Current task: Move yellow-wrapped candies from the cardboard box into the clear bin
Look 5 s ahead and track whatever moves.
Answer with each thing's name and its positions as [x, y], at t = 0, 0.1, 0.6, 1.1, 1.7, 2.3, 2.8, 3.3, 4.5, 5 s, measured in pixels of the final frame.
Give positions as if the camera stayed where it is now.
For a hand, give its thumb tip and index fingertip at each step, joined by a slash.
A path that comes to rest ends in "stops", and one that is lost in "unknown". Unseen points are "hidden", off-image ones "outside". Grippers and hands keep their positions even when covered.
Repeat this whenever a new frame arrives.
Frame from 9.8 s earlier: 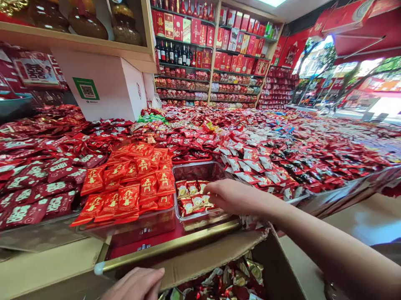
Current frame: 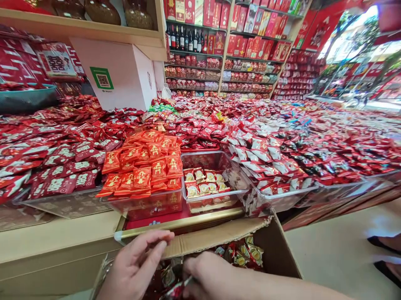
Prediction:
red and white candy packet with yellow picture: [177, 289] [193, 281] [200, 256] [211, 231] [200, 223] [198, 225] [210, 170] [214, 169] [218, 172] [218, 172]
right hand: [188, 298]/[184, 286] [194, 296]/[195, 282] [206, 241]/[205, 244] [217, 251]/[215, 225] [211, 232]/[209, 237] [209, 237]/[207, 242] [217, 180]/[215, 182] [213, 180]/[215, 177] [247, 289]/outside [232, 280]/[231, 277]

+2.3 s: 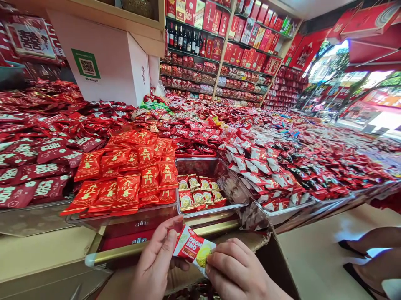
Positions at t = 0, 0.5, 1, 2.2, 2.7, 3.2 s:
red and white candy packet with yellow picture: [195, 248] [209, 179] [210, 176] [214, 180] stops
left hand: [179, 228]/[182, 219] [196, 242]/[193, 233] unknown
right hand: [209, 266]/[208, 274] [217, 192]/[214, 194] [209, 188]/[211, 185] outside outside [224, 295]/[219, 294]

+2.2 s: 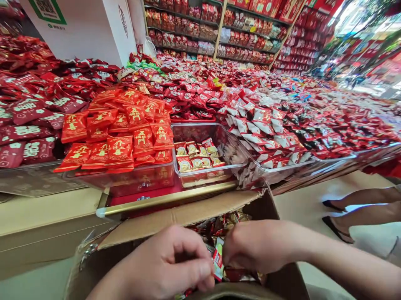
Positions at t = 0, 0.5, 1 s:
left hand: [205, 257]/[212, 270] [197, 241]/[195, 236] [204, 238]/[201, 241]
right hand: [238, 255]/[230, 267] [221, 244]/[219, 241] [217, 235]/[213, 235]

